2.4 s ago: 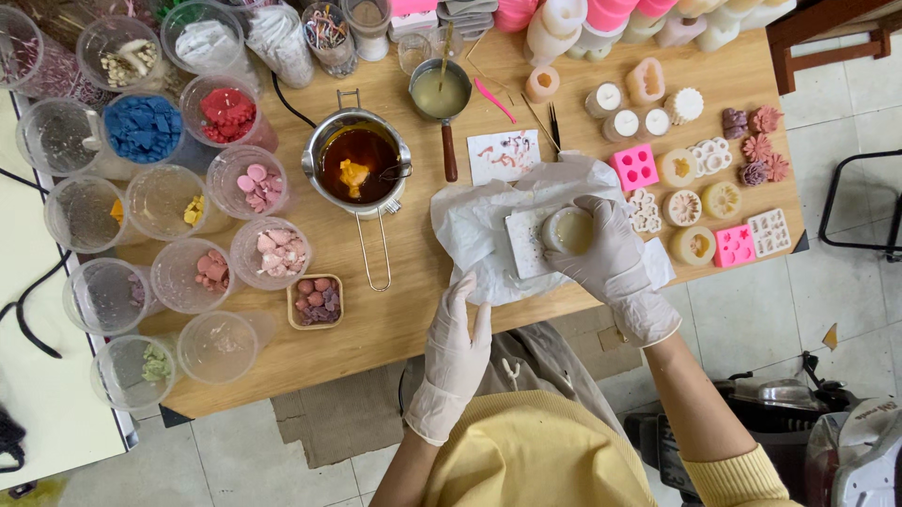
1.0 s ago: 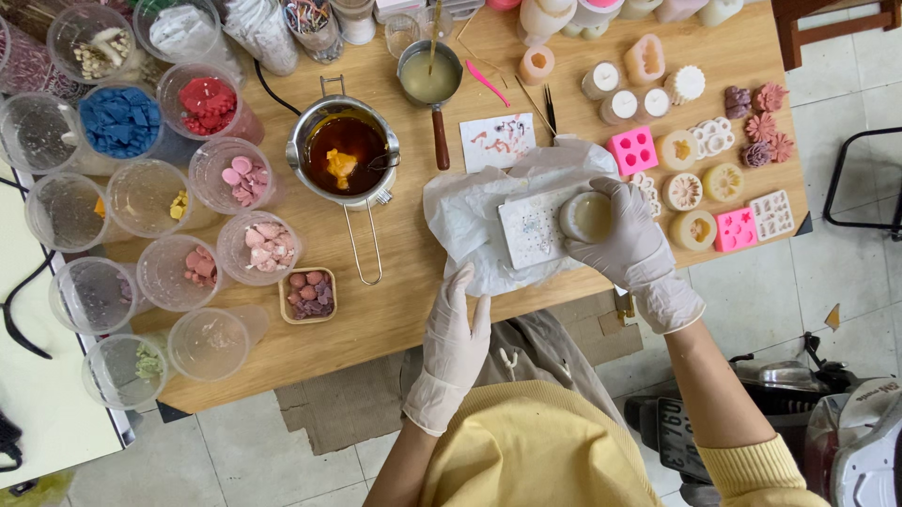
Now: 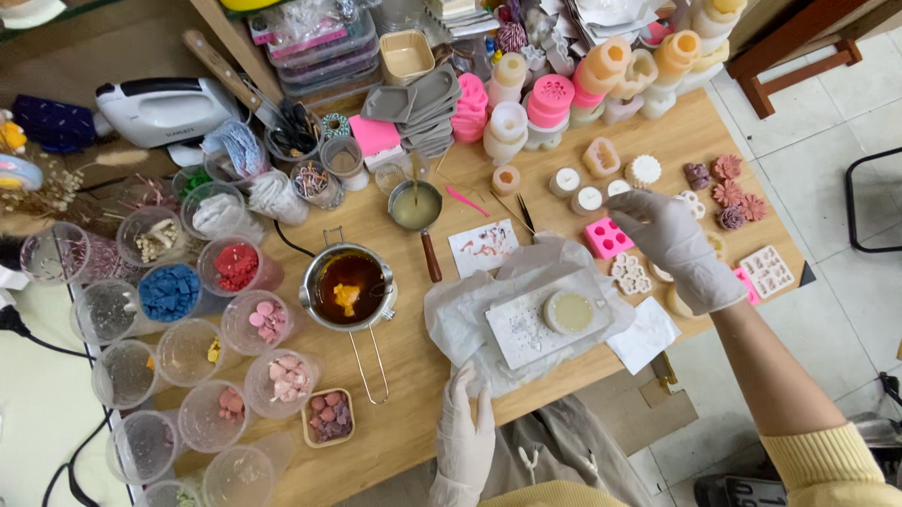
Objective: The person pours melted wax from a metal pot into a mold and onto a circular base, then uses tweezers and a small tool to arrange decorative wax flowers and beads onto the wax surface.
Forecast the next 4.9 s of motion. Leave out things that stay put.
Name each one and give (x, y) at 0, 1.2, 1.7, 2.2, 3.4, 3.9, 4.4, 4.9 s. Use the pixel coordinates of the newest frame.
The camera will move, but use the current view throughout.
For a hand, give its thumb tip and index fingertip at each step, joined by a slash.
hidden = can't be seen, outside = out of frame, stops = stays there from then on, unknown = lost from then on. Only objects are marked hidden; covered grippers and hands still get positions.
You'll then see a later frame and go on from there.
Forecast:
small pink spatula: (467, 200) hidden (599, 310) (550, 338) (532, 330) (525, 334) (535, 324) (534, 327)
left hand: (485, 391)/(470, 368) (465, 390)/(455, 370) (499, 382)/(483, 353) (530, 359)/(511, 326) (533, 361)/(508, 313) stops
right hand: (611, 219)/(609, 205) (482, 196)/(485, 194) (611, 327)/(602, 331) (559, 359)/(566, 353) (540, 342)/(544, 346) (536, 345)/(539, 351) (544, 337)/(546, 342) (542, 340)/(545, 345)

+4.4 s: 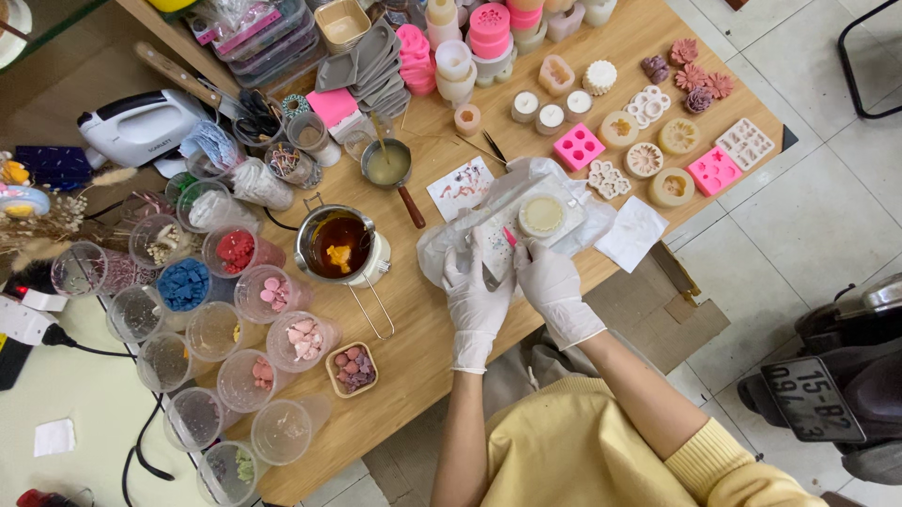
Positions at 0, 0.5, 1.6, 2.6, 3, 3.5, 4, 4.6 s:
small pink spatula: (510, 238) (508, 240) (503, 226) (478, 268) (463, 167) (408, 150) (419, 153) (409, 162)
left hand: (516, 272)/(475, 230) (513, 273)/(472, 229) (499, 277)/(445, 233) (512, 292)/(442, 251) (447, 253)/(426, 244) (407, 193)/(423, 203) stops
right hand: (518, 245)/(524, 252) (515, 248)/(523, 254) (509, 235)/(517, 246) (497, 277)/(499, 290) (480, 158)/(484, 191) (416, 142)/(427, 153) (426, 147)/(439, 153) (415, 159)/(428, 166)

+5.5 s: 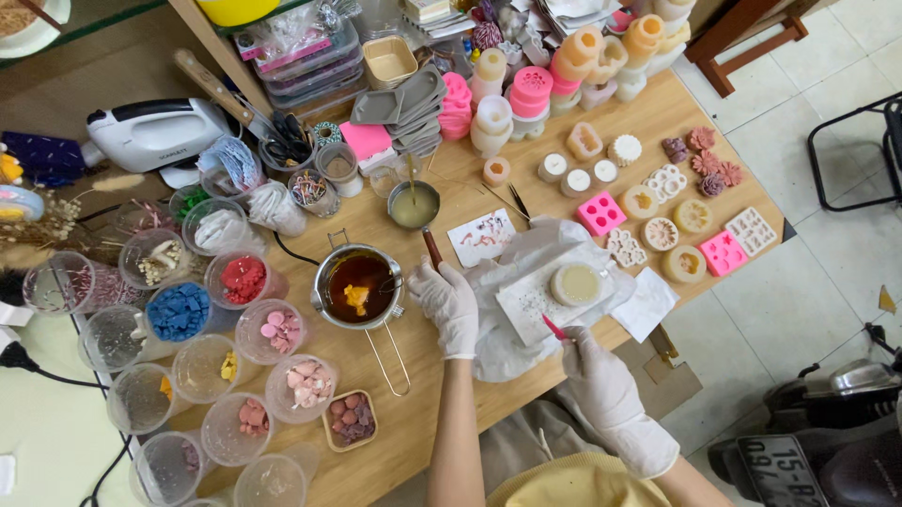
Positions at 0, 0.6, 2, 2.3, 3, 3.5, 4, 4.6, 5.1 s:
small pink spatula: (554, 328) (522, 264) (519, 279) (463, 193) (428, 200) (459, 171) (543, 303) (511, 290) (501, 301)
left hand: (442, 265)/(427, 259) (484, 297)/(481, 281) (463, 296)/(456, 279) (438, 255)/(411, 263) (423, 239)/(425, 246) (425, 240)/(426, 249) (469, 318)/(450, 308) (477, 351)/(457, 336) (475, 353)/(453, 338)
right hand: (562, 340)/(563, 329) (535, 257)/(539, 256) (539, 270)/(527, 269) (481, 198)/(477, 191) (444, 201)/(435, 199) (474, 184)/(474, 176) (548, 315)/(553, 309) (515, 299)/(526, 302) (509, 310)/(519, 314)

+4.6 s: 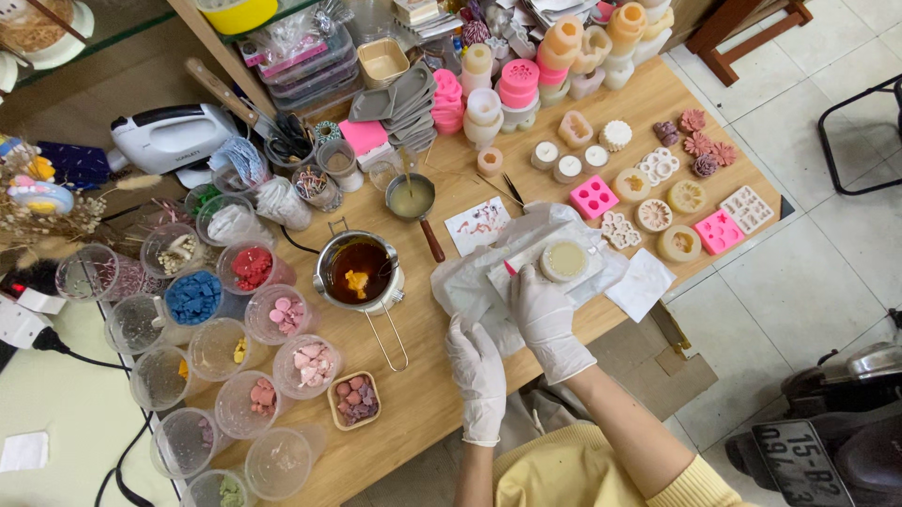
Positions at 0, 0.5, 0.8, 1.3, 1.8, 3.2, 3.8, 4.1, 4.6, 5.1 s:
small pink spatula: (510, 269) (501, 280) (520, 268) (519, 271) (518, 269) (553, 292) (562, 286) (553, 252) (425, 181) (440, 195)
left hand: (478, 327)/(459, 314) (475, 329)/(455, 317) (476, 331)/(456, 318) (476, 332)/(456, 320) (478, 333)/(457, 321) (480, 336)/(459, 322) (480, 339)/(461, 325) (460, 309)/(439, 301) (435, 228)/(415, 233) (422, 242)/(412, 248)
right hand: (515, 277)/(526, 281) (508, 287)/(519, 292) (522, 278)/(533, 280) (522, 280)/(532, 284) (521, 281)/(531, 283) (564, 304)/(568, 303) (583, 295)/(573, 304) (578, 249)/(569, 257) (442, 182)/(432, 174) (457, 203)/(446, 188)

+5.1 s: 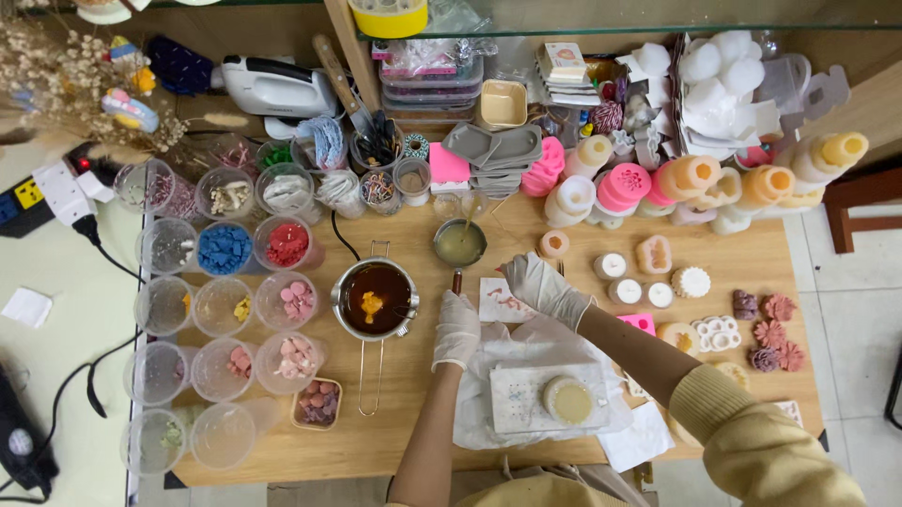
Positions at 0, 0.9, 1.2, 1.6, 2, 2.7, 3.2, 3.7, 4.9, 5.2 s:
small pink spatula: (500, 269) (563, 364) (559, 373) (559, 375) (562, 378) (562, 387) (586, 404) (557, 326) (493, 251) (484, 235)
left hand: (462, 295)/(450, 292) (490, 447)/(480, 434) (506, 445)/(498, 433) (505, 444)/(496, 431) (508, 444)/(497, 431) (510, 445)/(501, 434) (509, 447)/(499, 436) (503, 456)/(496, 443) (458, 297)/(440, 279) (457, 297)/(440, 279)
right hand: (512, 285)/(510, 266) (586, 367)/(580, 360) (578, 377)/(576, 373) (578, 375)/(578, 373) (580, 377)/(575, 374) (581, 383)/(577, 380) (606, 401)/(598, 394) (580, 333)/(570, 326) (507, 255)/(502, 250) (495, 243)/(498, 242)

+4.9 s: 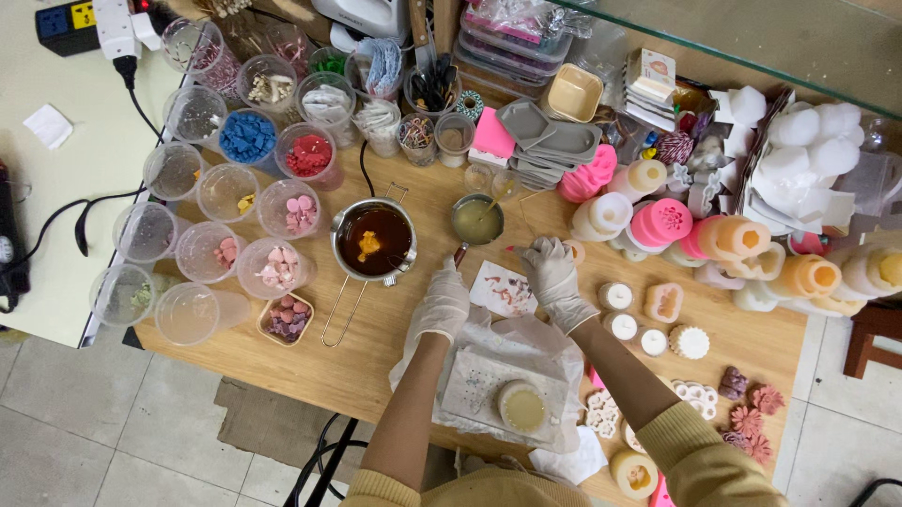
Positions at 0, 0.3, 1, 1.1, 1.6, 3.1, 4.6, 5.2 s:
small pink spatula: (510, 249) (506, 231) (531, 262) (545, 271) (541, 389) (544, 396) (531, 310) (498, 248)
left hand: (458, 281)/(447, 257) (457, 280)/(447, 257) (458, 279)/(445, 255) (456, 279)/(438, 257) (444, 366)/(421, 334) (443, 421)/(420, 390) (443, 390)/(427, 363) (457, 283)/(447, 284)
right hand: (522, 259)/(518, 252) (515, 243)/(518, 243) (543, 270)/(544, 270) (559, 286)/(558, 282) (551, 398)/(543, 387) (540, 413)/(533, 407) (554, 321)/(547, 318) (505, 246)/(513, 255)

